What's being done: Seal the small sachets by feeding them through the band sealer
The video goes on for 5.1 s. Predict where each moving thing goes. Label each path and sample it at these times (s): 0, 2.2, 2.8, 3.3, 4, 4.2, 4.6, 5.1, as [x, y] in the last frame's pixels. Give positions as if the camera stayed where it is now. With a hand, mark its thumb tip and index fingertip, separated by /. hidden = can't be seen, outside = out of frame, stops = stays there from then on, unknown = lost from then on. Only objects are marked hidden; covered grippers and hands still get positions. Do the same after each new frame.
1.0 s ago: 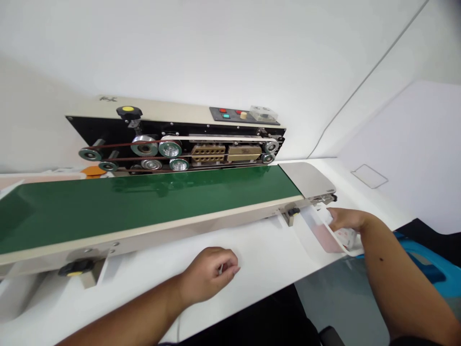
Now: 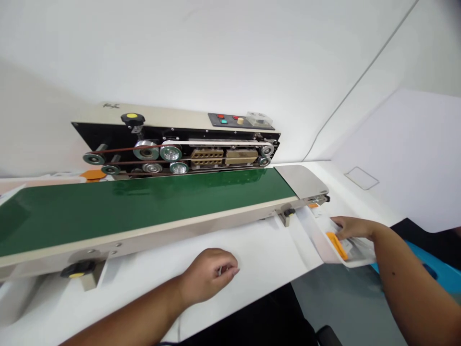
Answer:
bunch of white and orange sachets: [341, 244] [345, 194] [385, 171] [268, 219] [249, 247] [243, 243] [245, 243] [250, 239]
white plastic tray: [340, 240] [353, 236] stops
left hand: [235, 267]/[234, 276] [235, 267]/[233, 275] [236, 270]/[235, 276] [242, 261]/[241, 248] [227, 252]/[235, 250] [233, 261]/[240, 249] [235, 266]/[242, 245] [236, 268]/[245, 253]
right hand: [335, 238]/[325, 227] [344, 196]/[360, 192] [392, 178]/[400, 175] [272, 221]/[277, 203] [267, 251]/[251, 240] [250, 261]/[244, 235] [258, 251]/[246, 246] [258, 262]/[248, 252]

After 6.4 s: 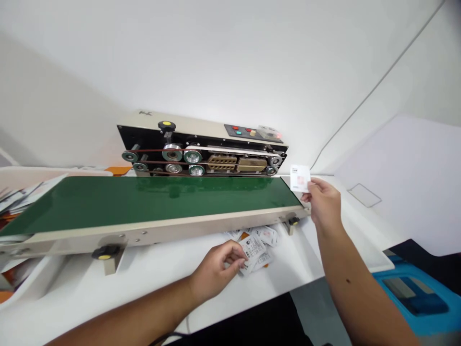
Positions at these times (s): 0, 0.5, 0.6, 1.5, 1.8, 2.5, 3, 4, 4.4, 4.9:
white sachet with red print: [300, 178] [279, 174] [275, 174] [232, 174] [232, 174] [232, 174] [232, 174] hidden hidden hidden
white sachet with black print: hidden hidden hidden [245, 256] [243, 253] [302, 165] [279, 170] [142, 170] stops
left hand: [244, 261]/[244, 260] [241, 264]/[244, 266] [241, 264]/[244, 266] [237, 269]/[246, 249] [239, 257]/[246, 249] [236, 261]/[239, 256] [240, 266]/[244, 267] [234, 260]/[241, 240] [231, 256]/[240, 245] [233, 252]/[242, 248]
right hand: [304, 187]/[303, 184] [285, 178]/[285, 175] [279, 176]/[279, 174] [245, 256]/[238, 242] [249, 255]/[243, 242] [306, 175]/[305, 171] [282, 175]/[283, 173] [262, 237]/[262, 242] [244, 263]/[236, 246] [247, 255]/[243, 238]

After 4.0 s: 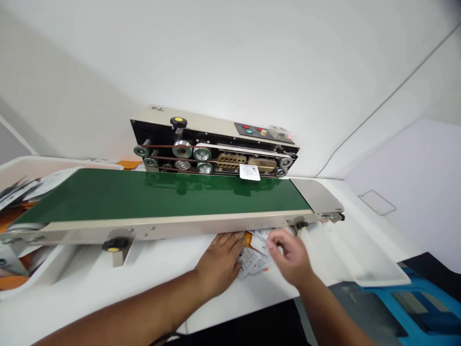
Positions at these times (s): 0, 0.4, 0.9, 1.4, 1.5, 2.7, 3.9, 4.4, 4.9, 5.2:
white sachet with red print: hidden [247, 257] [247, 253] [254, 254] [255, 254] [284, 173] [229, 171] stops
white sachet with red print: hidden hidden hidden hidden hidden hidden [261, 254] [253, 255] [309, 174] [289, 172]
left hand: [239, 261]/[247, 241] [236, 256]/[246, 246] [239, 253]/[248, 249] [242, 253]/[243, 251] [242, 253]/[242, 251] [247, 255]/[245, 258] [246, 259]/[253, 258] [244, 257]/[242, 257] [245, 267]/[248, 261] [246, 270]/[249, 269]
right hand: [270, 239]/[269, 245] [249, 264]/[242, 247] [252, 257]/[249, 239] [266, 250]/[261, 243] [267, 251]/[262, 244] [288, 176]/[291, 175] [260, 262]/[251, 245] [259, 258]/[258, 259] [312, 177]/[314, 177] [292, 175]/[295, 174]

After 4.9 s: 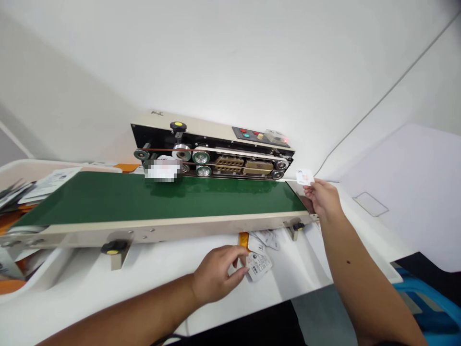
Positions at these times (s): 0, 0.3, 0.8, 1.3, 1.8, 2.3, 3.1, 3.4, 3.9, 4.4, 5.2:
white sachet with red print: [305, 177] [285, 175] [269, 176] [269, 176] [269, 176] [269, 176] [269, 176] hidden hidden hidden hidden
white sachet with black print: [258, 264] [258, 264] [258, 264] [255, 264] [259, 266] [252, 265] [252, 267] [282, 207] [290, 176] [271, 176] [271, 176]
left hand: [243, 268]/[247, 262] [245, 271]/[247, 270] [246, 285]/[252, 258] [241, 286]/[252, 256] [242, 277]/[250, 255] [247, 273]/[256, 255] [245, 260]/[243, 257] [244, 258]/[242, 249] [242, 263]/[245, 253] [242, 264]/[245, 263] [247, 275]/[253, 263]
right hand: [307, 180]/[309, 179] [289, 178]/[292, 177] [286, 215]/[282, 210] [254, 250]/[249, 233] [264, 249]/[254, 242] [259, 261]/[252, 259] [255, 265]/[255, 270] [294, 211]/[293, 217] [295, 181]/[299, 182] [293, 197]/[289, 196] [263, 265]/[255, 255]

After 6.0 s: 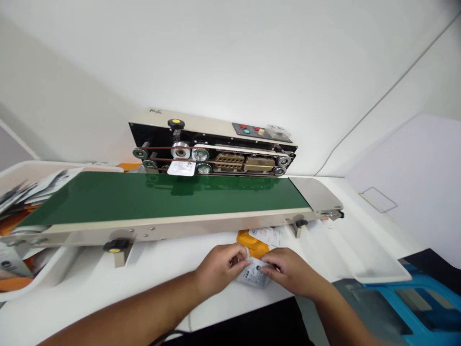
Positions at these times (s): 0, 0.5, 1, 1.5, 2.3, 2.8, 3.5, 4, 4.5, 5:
white sachet with black print: [254, 270] [317, 171] [284, 173] [266, 172] [266, 172] [266, 172] [266, 172] [266, 172] [266, 172] hidden
orange sachet: hidden [261, 256] [261, 256] [261, 256] [255, 264] [262, 292] [253, 290] [256, 286] [307, 188] [292, 173]
left hand: [248, 263]/[245, 263] [245, 263]/[247, 256] [244, 264]/[247, 262] [246, 269]/[250, 258] [242, 273]/[250, 246] [241, 263]/[245, 244] [257, 295]/[266, 271] [248, 282]/[256, 270] [248, 273]/[249, 259] [248, 275]/[251, 262]
right hand: [262, 269]/[265, 274] [317, 178]/[317, 178] [288, 178]/[290, 176] [282, 227]/[276, 222] [251, 282]/[246, 245] [267, 313]/[250, 289] [253, 291]/[253, 286] [258, 275]/[261, 280] [314, 197]/[312, 195] [299, 179]/[298, 177]

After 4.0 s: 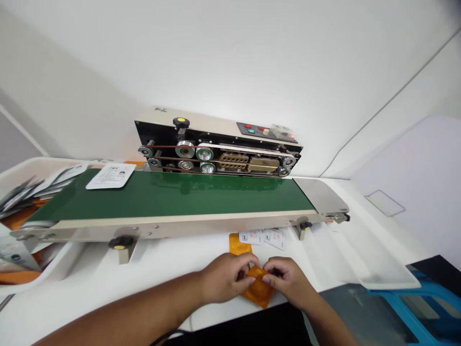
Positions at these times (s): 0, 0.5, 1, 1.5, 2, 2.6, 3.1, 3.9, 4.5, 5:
orange sachet: [259, 287] [315, 190] [297, 174] [80, 172] stops
white sachet with black print: [251, 236] [251, 236] [251, 236] [251, 236] [248, 237] [256, 256] [260, 268] [292, 175] [264, 174] [264, 174]
orange sachet: [239, 245] [239, 245] [239, 245] [239, 245] [238, 240] [237, 289] [237, 289] [237, 289] [237, 289] [238, 273]
left hand: [251, 283]/[259, 271] [251, 274]/[252, 260] [251, 276]/[254, 263] [251, 276]/[254, 268] [249, 269]/[254, 268] [246, 259]/[256, 252] [247, 265]/[247, 259] [246, 267]/[250, 258] [247, 274]/[252, 247] [243, 265]/[250, 247]
right hand: [261, 276]/[264, 281] [320, 199]/[318, 196] [304, 180]/[303, 178] [304, 190]/[303, 183] [250, 255]/[248, 233] [265, 253]/[258, 255] [268, 254]/[267, 260] [298, 184]/[295, 180] [260, 252]/[250, 245] [240, 276]/[239, 234]

